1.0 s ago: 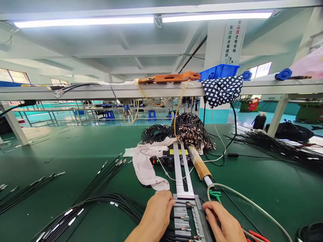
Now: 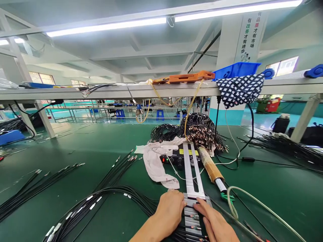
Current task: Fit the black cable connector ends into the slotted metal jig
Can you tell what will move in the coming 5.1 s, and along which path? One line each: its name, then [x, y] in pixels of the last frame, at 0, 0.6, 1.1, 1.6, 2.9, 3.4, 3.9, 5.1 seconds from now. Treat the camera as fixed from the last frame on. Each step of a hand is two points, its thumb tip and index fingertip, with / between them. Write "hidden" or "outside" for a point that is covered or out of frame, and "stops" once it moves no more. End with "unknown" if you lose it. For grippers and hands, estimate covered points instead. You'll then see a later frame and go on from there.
left hand: [183, 201]/[182, 207] [184, 209]/[177, 201] [177, 207]/[179, 211] [181, 207]/[186, 209] [188, 220]/[188, 213] [181, 220]/[185, 219] [183, 216]/[186, 214] [183, 215]/[185, 216]
right hand: [206, 218]/[198, 200] [205, 219]/[192, 205] [208, 205]/[201, 194] [210, 200]/[204, 194] unknown

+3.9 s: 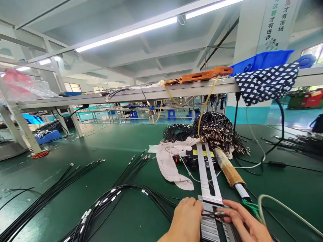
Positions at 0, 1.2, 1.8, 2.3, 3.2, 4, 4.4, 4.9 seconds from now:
left hand: [198, 217]/[201, 215] [197, 216]/[200, 217] [201, 220]/[204, 221] [199, 225]/[205, 228] [193, 211]/[196, 219] [193, 216]/[197, 219] [195, 220]/[206, 227] [198, 238]/[204, 236]
right hand: [228, 211]/[221, 204] [231, 209]/[223, 205] [224, 224]/[213, 212] [224, 226]/[213, 218] [231, 203]/[222, 199] [231, 208]/[221, 204] [224, 229]/[212, 221] [226, 232]/[214, 219]

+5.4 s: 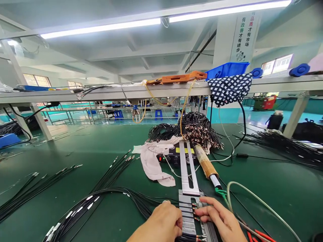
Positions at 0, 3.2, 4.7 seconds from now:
left hand: [175, 233]/[180, 232] [177, 228]/[181, 230] outside
right hand: [209, 205]/[198, 202] [210, 209]/[201, 206] [206, 215]/[196, 208]

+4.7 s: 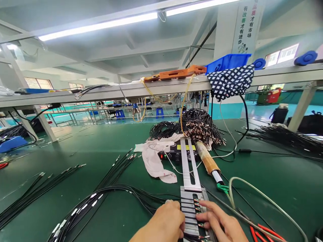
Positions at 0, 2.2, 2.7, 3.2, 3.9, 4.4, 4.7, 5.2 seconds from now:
bundle of black cables with white labels and metal connectors: [124, 188] [120, 189] [120, 190] [117, 193] [121, 190] stops
left hand: [178, 238]/[181, 237] [182, 232]/[183, 232] [185, 240]/[185, 234] outside/[186, 241] [182, 241]/[187, 241] [184, 236]/[186, 238] outside/[188, 240] [185, 237]/[191, 240]
right hand: [208, 211]/[198, 204] [210, 222]/[209, 223] unknown

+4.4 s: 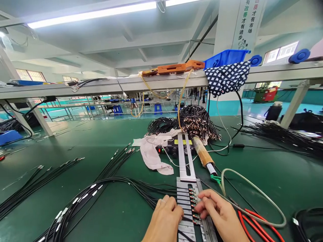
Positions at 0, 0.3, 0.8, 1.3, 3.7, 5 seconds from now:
bundle of black cables with white labels and metal connectors: [120, 179] [120, 180] [120, 182] [119, 182] [116, 185] [108, 191]
left hand: [178, 219]/[180, 221] [182, 225]/[182, 222] [179, 219]/[184, 222] [180, 236]/[182, 231] outside/[182, 238] outside

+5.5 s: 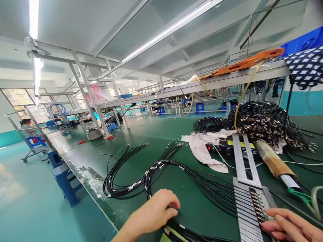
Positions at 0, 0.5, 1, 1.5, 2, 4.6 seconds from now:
bundle of black cables with white labels and metal connectors: [169, 163] [171, 163] [176, 162] [181, 161] [184, 160] [178, 161]
left hand: [175, 216]/[180, 214] [158, 220]/[162, 221] [201, 241]/[204, 235] [219, 223]/[222, 219] [235, 207]/[235, 214] [238, 214]/[237, 220]

